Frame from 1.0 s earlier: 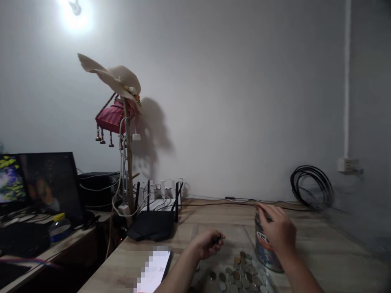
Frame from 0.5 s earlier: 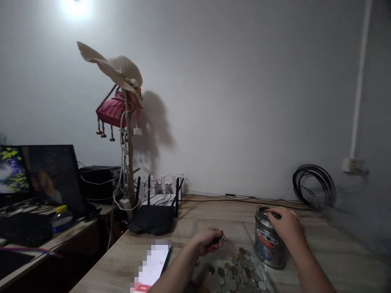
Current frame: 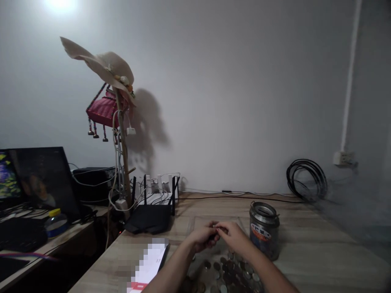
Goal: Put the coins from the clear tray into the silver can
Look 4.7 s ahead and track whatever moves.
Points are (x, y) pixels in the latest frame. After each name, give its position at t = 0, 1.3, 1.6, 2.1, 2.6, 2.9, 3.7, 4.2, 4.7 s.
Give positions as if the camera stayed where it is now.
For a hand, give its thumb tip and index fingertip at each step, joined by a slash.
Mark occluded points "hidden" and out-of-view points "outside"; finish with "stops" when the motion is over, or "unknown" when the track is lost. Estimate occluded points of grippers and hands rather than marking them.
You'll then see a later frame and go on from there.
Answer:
silver coin: hidden (221, 235) (223, 231) (262, 205) hidden hidden hidden hidden hidden
left hand: (222, 231)/(223, 228) (223, 230)/(221, 234) (222, 230)/(220, 234) (220, 229)/(225, 234) (218, 232)/(224, 233) (221, 230)/(224, 233) (221, 229)/(227, 238) (220, 235)/(226, 235) (222, 245)/(226, 232)
right hand: (218, 231)/(212, 230) (237, 214)/(233, 208) (218, 234)/(216, 233) (261, 205)/(259, 202) (264, 205)/(263, 201) (230, 219)/(225, 217) (261, 204)/(257, 201) (254, 206)/(251, 203) (221, 237)/(215, 238)

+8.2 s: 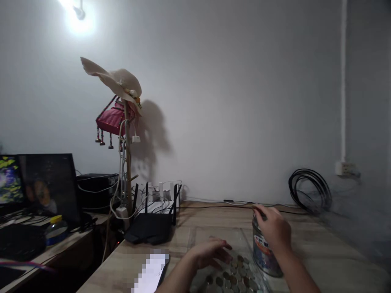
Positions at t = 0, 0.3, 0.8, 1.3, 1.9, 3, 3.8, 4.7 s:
handful of coins: hidden hidden hidden hidden hidden hidden (222, 273) (219, 243)
left hand: (226, 242)/(231, 249) (228, 247)/(231, 251) (228, 250)/(231, 253) unknown
right hand: (255, 213)/(252, 209) (262, 216)/(260, 217) (266, 217)/(261, 214) (227, 257)/(222, 250) outside outside (231, 274)/(231, 280) (222, 235)/(220, 237)

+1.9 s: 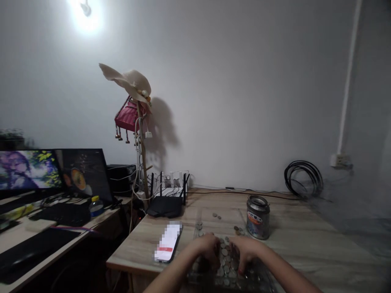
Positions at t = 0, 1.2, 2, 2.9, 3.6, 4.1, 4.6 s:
handful of coins: hidden hidden (222, 233) (220, 215) (220, 217) stops
small coin: hidden hidden hidden (223, 209) (227, 206) (255, 199) (255, 201)
left hand: (216, 270)/(218, 257) (212, 285)/(216, 278) (229, 234)/(228, 234) (222, 212)/(225, 214) (223, 213)/(224, 216) (221, 214)/(223, 210) (221, 211)/(223, 213)
right hand: (245, 278)/(232, 253) (255, 280)/(251, 283) (228, 233)/(228, 237) (222, 211)/(221, 212) (230, 206)/(227, 205) (256, 199)/(254, 198) (258, 200)/(255, 199)

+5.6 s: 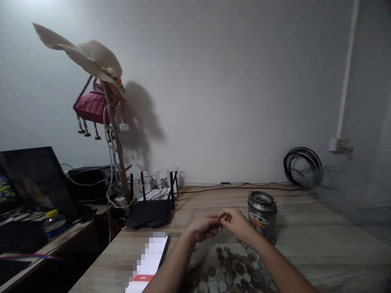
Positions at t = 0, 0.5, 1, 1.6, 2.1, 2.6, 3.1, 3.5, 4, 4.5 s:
small coin: (219, 219) (259, 196) (259, 196) hidden hidden hidden hidden hidden hidden hidden
gold coin: hidden (219, 222) (220, 222) (220, 217) (240, 198) (260, 196) hidden hidden hidden hidden
right hand: (222, 220)/(218, 220) (261, 195)/(259, 196) (260, 195)/(260, 196) (222, 216)/(219, 216) (243, 199)/(239, 195) (262, 197)/(258, 196) (235, 204)/(230, 202) (220, 224)/(219, 224) (219, 220)/(219, 220) (260, 192)/(259, 189)

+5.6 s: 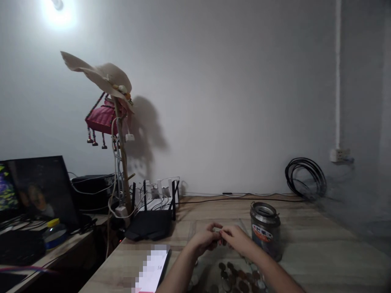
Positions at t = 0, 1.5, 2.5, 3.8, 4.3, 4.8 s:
gold coin: hidden (218, 234) (253, 204) hidden hidden hidden
left hand: (224, 234)/(222, 228) (221, 236)/(223, 231) (221, 229)/(224, 231) (218, 221)/(224, 228) (218, 221)/(226, 231) (225, 233)/(229, 238)
right hand: (220, 232)/(219, 244) (262, 204)/(261, 200) (254, 206)/(250, 203) (239, 214)/(233, 208) (228, 226)/(222, 226) (264, 207)/(261, 206)

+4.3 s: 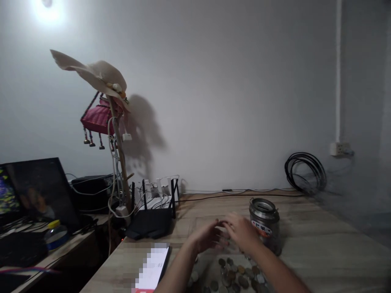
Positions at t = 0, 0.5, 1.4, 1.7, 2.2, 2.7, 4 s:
left hand: (217, 218)/(226, 227) (225, 230)/(228, 235) (221, 249)/(224, 253) (223, 270)/(224, 268) outside outside outside
right hand: (227, 222)/(222, 223) (263, 203)/(261, 202) (228, 247)/(226, 245) (235, 272)/(233, 269) outside outside unknown

